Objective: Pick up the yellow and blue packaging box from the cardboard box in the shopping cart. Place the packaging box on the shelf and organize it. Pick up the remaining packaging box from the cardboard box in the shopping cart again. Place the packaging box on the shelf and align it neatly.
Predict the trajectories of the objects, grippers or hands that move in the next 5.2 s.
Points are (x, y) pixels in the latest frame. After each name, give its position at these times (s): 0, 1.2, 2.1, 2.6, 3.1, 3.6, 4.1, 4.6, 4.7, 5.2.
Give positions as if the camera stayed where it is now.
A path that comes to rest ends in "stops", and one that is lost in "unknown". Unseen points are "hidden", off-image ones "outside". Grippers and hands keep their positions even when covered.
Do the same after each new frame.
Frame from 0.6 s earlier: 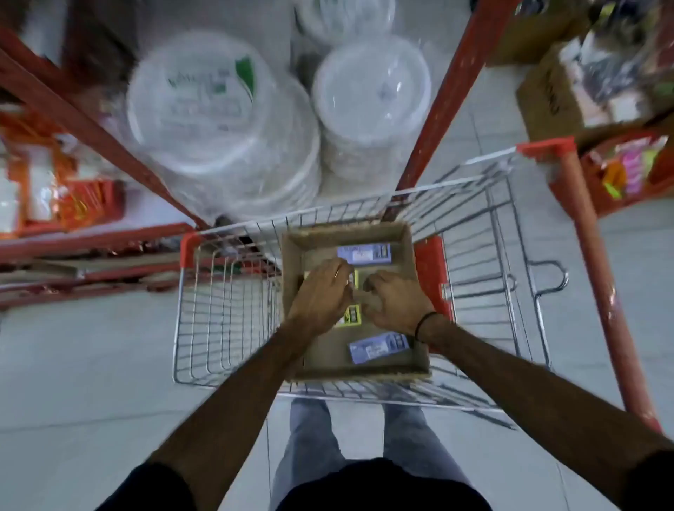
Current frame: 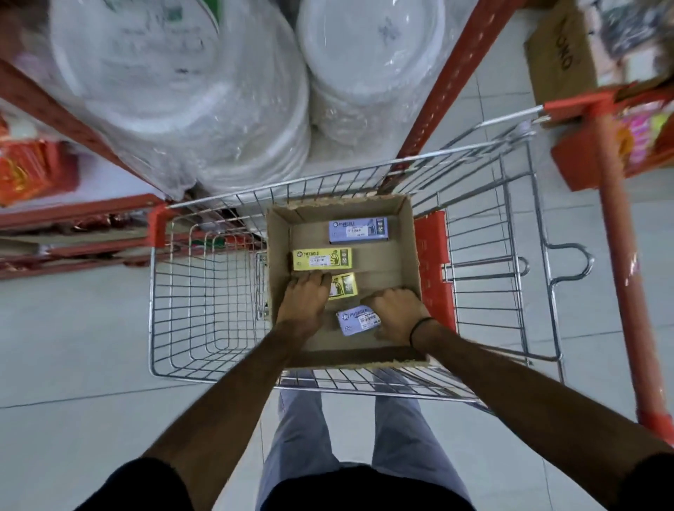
yellow packaging box: (321, 259) (321, 259) (321, 259) (321, 259) (320, 268) outside hidden hidden hidden hidden

